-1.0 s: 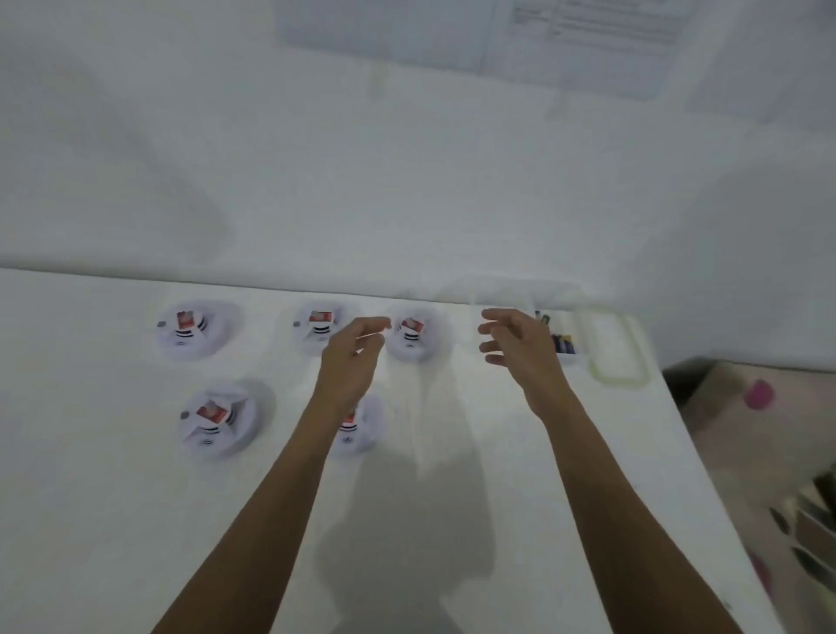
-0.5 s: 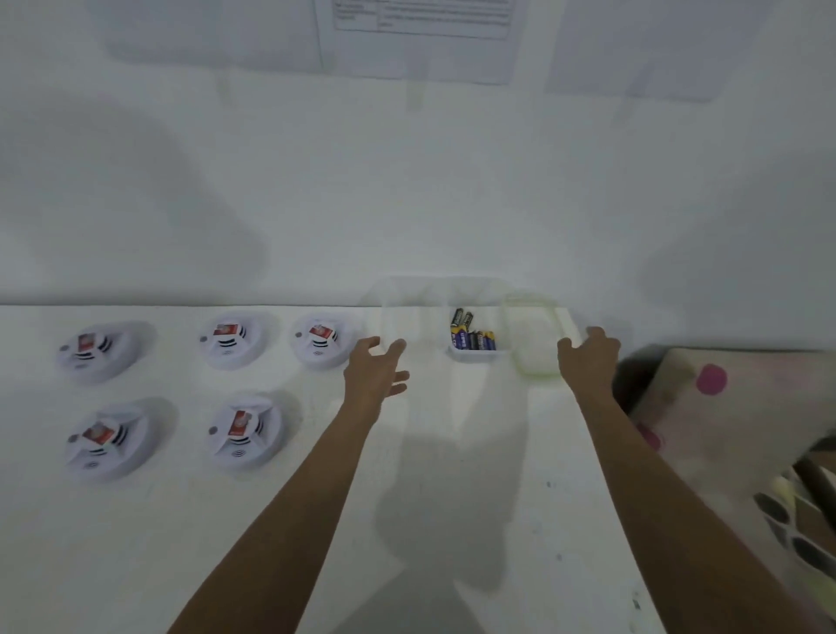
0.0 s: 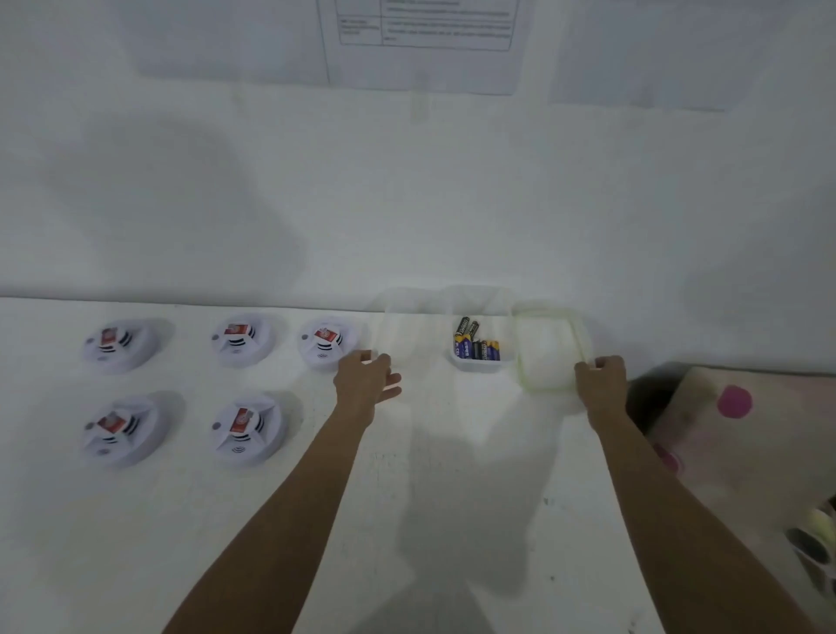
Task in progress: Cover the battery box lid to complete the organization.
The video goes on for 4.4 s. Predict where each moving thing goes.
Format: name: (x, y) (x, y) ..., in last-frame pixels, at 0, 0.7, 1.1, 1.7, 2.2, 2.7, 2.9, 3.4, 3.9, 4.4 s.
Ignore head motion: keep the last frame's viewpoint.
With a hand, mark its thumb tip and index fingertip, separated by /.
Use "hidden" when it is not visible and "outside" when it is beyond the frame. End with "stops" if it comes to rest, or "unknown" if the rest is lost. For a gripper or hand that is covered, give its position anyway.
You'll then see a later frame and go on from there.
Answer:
clear lid with yellow-green rim: (549, 349) (483, 359) (378, 468) (372, 482) (375, 484) (378, 481) (380, 482) (375, 483) (378, 451) (401, 397)
empty clear plastic box: (410, 335) (403, 446) (375, 473) (372, 488) (376, 490) (379, 486) (381, 488) (375, 488) (379, 457) (402, 403)
left hand: (387, 360)/(377, 356) (336, 422)/(351, 422) (299, 443)/(322, 443) (306, 469)/(303, 444) (315, 477)/(311, 444) (322, 480)/(310, 444) (325, 481)/(317, 447) (368, 542)/(323, 430) (344, 478)/(304, 435) (387, 456)/(367, 390)
right hand: (578, 370)/(586, 370) (528, 408)/(522, 386) (451, 511)/(414, 487) (410, 521)/(409, 502) (416, 484)/(426, 460) (415, 476)/(432, 458) (418, 473)/(435, 457) (403, 470)/(402, 427) (406, 449)/(414, 417) (411, 456)/(428, 408)

